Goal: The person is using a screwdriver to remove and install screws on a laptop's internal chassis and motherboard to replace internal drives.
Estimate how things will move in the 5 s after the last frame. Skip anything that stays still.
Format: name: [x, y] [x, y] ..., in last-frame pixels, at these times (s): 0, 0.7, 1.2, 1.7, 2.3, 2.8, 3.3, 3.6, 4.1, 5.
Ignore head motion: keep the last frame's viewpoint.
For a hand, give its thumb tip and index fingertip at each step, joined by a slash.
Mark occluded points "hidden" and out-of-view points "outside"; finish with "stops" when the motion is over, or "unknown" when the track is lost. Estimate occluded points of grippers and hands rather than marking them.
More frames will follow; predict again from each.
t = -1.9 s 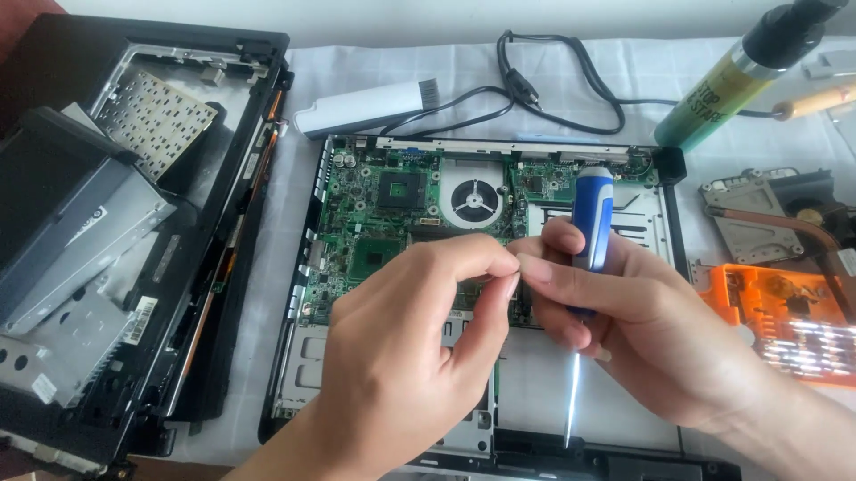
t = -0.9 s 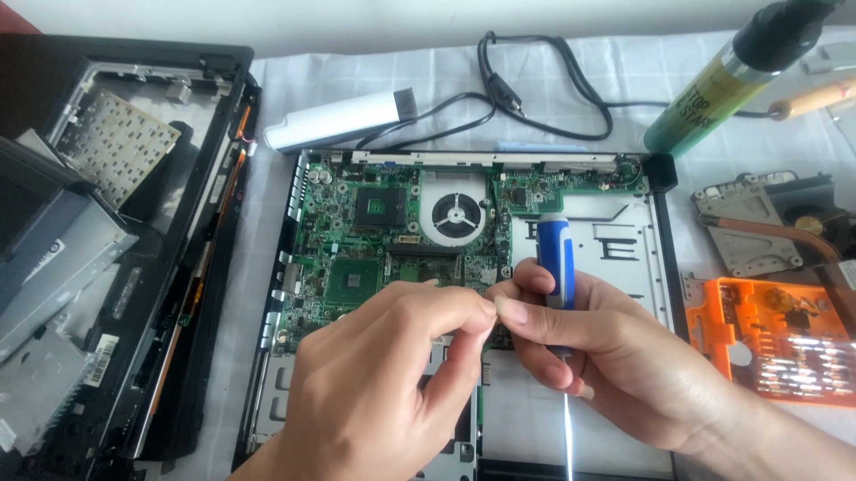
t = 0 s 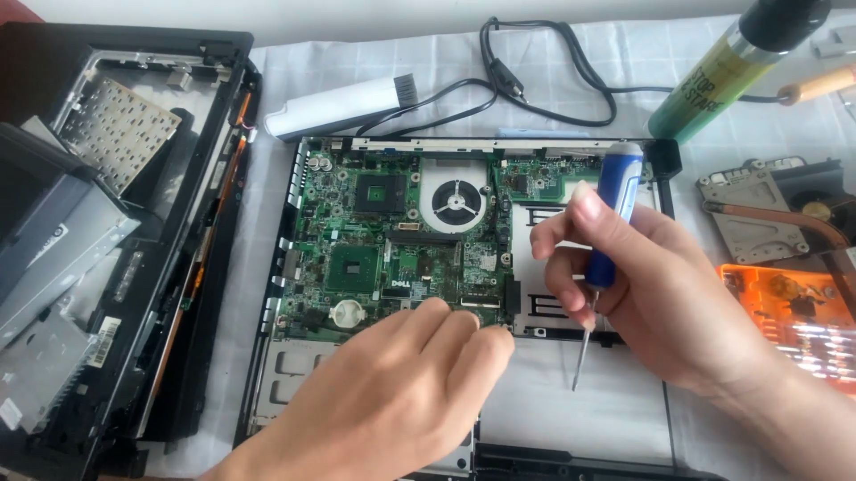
blue and grey screwdriver: [606, 247] [605, 255] [617, 214] [517, 221] [547, 389] [488, 368] [429, 393] [398, 365] [403, 371] [423, 353]
left hand: [463, 343]/[475, 367] [485, 358]/[501, 362] [507, 333]/[507, 267] [496, 309]/[486, 302] [480, 334]/[462, 347] [468, 342]/[481, 331] [465, 351]/[454, 350] [453, 351]/[456, 343] [447, 351]/[437, 361] [472, 399]/[481, 353]
right hand: [580, 194]/[550, 254] [579, 189]/[571, 251] [641, 176]/[589, 203] [509, 256]/[462, 202] [487, 410]/[481, 346] [570, 208]/[496, 252] [569, 176]/[501, 233] [552, 175]/[493, 234] [547, 180]/[489, 239] [539, 192]/[483, 248]

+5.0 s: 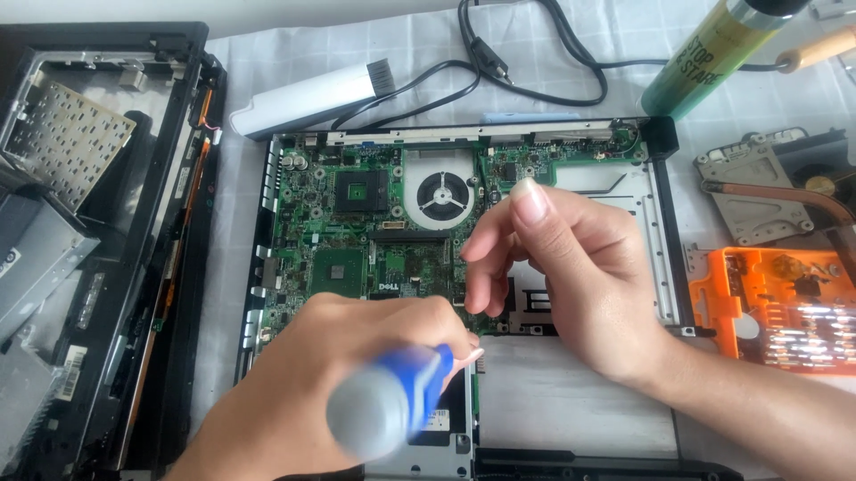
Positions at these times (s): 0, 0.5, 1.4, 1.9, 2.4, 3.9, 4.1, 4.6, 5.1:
blue and grey screwdriver: [408, 381] [410, 357] [433, 352] [456, 296] [488, 334] [381, 374] [418, 357] [442, 382] [471, 412]
left hand: [464, 428]/[471, 378] [463, 359]/[470, 363] [444, 360]/[469, 351] [470, 349]/[474, 299] [475, 375]/[518, 304] [532, 427]/[597, 327] [530, 349]/[532, 259] outside/[511, 352] [449, 443]/[474, 390]
right hand: [528, 197]/[468, 259] [527, 192]/[470, 257] [537, 327]/[412, 213] [490, 383]/[437, 265] [446, 396]/[440, 298] [366, 464]/[269, 375] [372, 439]/[368, 374] [395, 430]/[390, 399] outside/[388, 353]

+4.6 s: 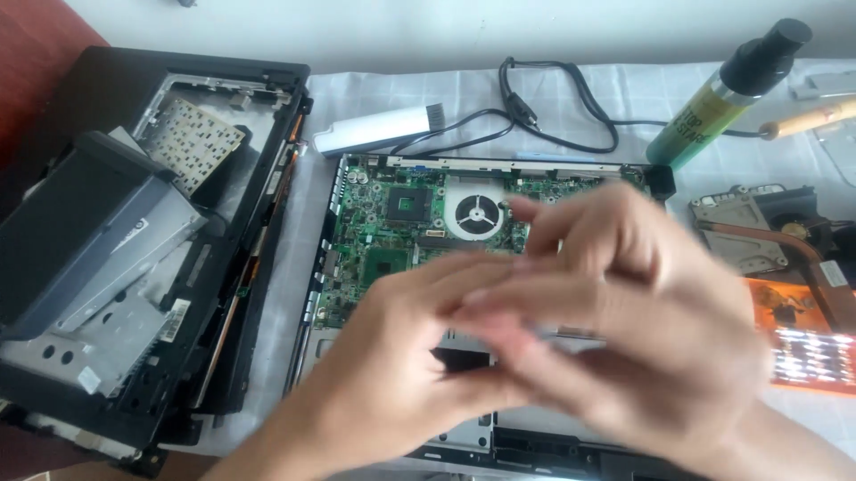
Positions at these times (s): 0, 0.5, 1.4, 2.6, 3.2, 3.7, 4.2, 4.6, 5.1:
blue and grey screwdriver: [505, 307] [525, 321] [509, 266] [492, 273] [530, 309] outside outside outside outside
left hand: [556, 383]/[550, 295] [511, 338]/[520, 324] [493, 297]/[489, 295] [525, 314]/[525, 288] [555, 367]/[562, 362] [801, 341]/[809, 271] [710, 270]/[702, 285] [730, 279]/[724, 298] [710, 323]/[731, 319]
right hand: [480, 323]/[481, 300] [470, 355]/[477, 278] [492, 294]/[485, 215] [483, 303]/[457, 295] [541, 357]/[528, 243] outside outside outside outside

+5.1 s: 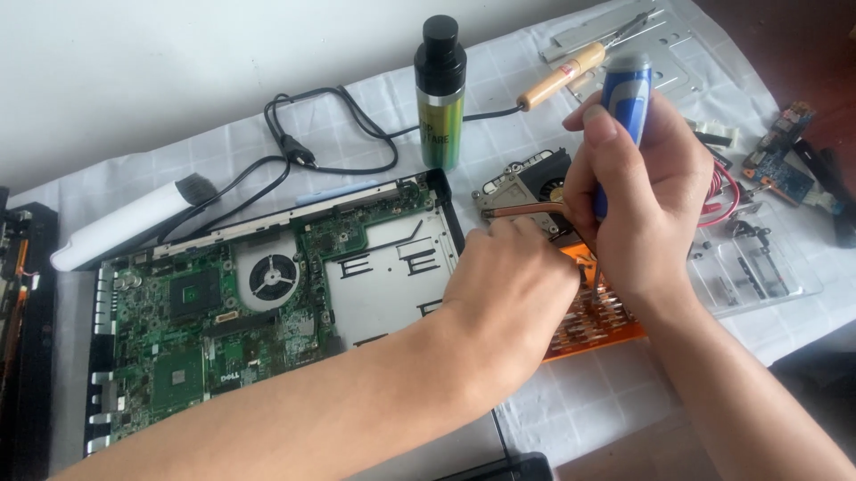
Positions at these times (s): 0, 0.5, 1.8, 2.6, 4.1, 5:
blue and grey screwdriver: [617, 150] [579, 198] [284, 396] [262, 368] [311, 345] outside
left hand: [514, 304]/[529, 294] [525, 284]/[514, 292] outside [132, 458]/[127, 480] [167, 441]/[150, 477] outside
right hand: [597, 116]/[574, 136] [542, 142]/[525, 224] [229, 446]/[269, 399] [222, 307]/[240, 367] [281, 279]/[292, 340] outside

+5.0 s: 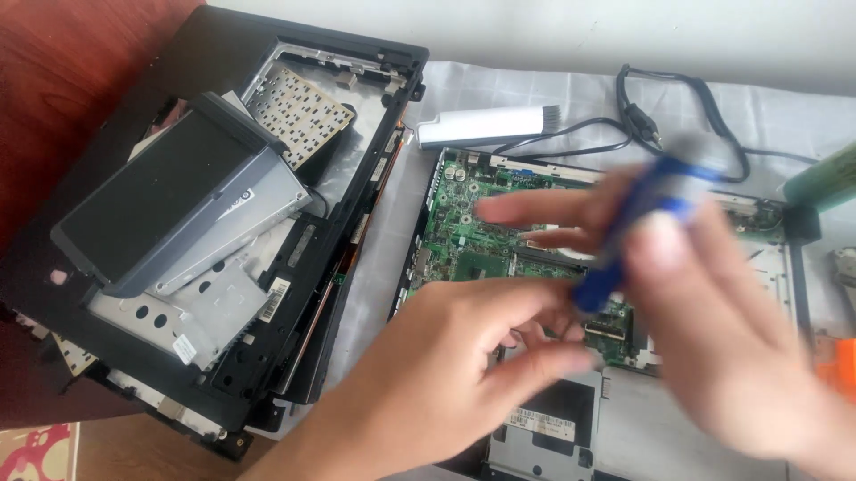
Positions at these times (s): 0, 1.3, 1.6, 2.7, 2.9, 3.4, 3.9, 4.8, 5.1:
blue and grey screwdriver: [623, 244] [550, 218] [551, 220] [413, 351] [417, 378] [424, 374] [435, 386] [432, 377] [435, 378]
left hand: [586, 361]/[576, 335] [519, 301]/[526, 283] [518, 301]/[526, 283] [487, 343]/[479, 334] [491, 349]/[481, 341] [460, 388]/[487, 364] [477, 410]/[494, 369] [471, 395]/[490, 369] [475, 386]/[489, 370]
right hand: [638, 233]/[570, 241] [522, 238]/[490, 213] [522, 238]/[492, 214] [513, 286]/[462, 254] [498, 247]/[471, 265] [502, 236]/[495, 264] [497, 246]/[494, 270] [491, 251]/[490, 278] [490, 253]/[488, 277]

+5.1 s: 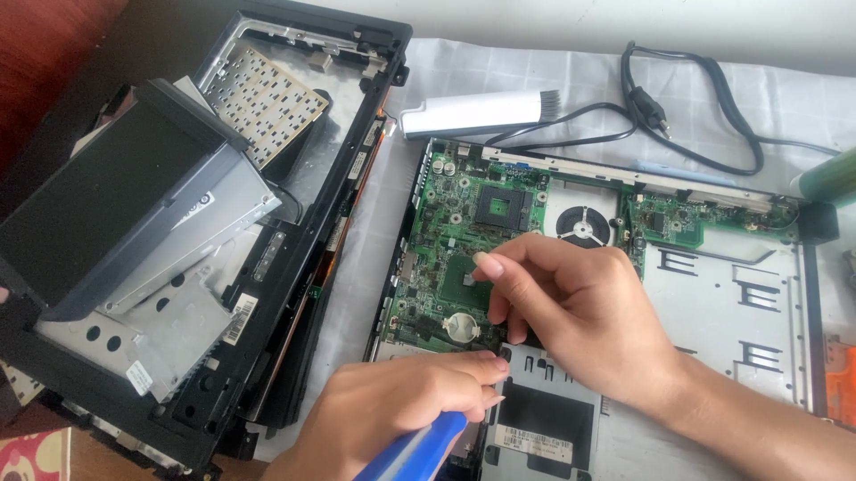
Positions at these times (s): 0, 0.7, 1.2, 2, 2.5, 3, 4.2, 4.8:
blue and grey screwdriver: [424, 446] [428, 438] [435, 447] [428, 451] [466, 409] [473, 416] [437, 447] [440, 416]
left hand: outside/[488, 419] [489, 445]/[498, 398] outside/[491, 416] outside/[492, 416] [464, 411]/[499, 380] [510, 443]/[502, 390] [482, 406]/[512, 396] [503, 391]/[504, 379]

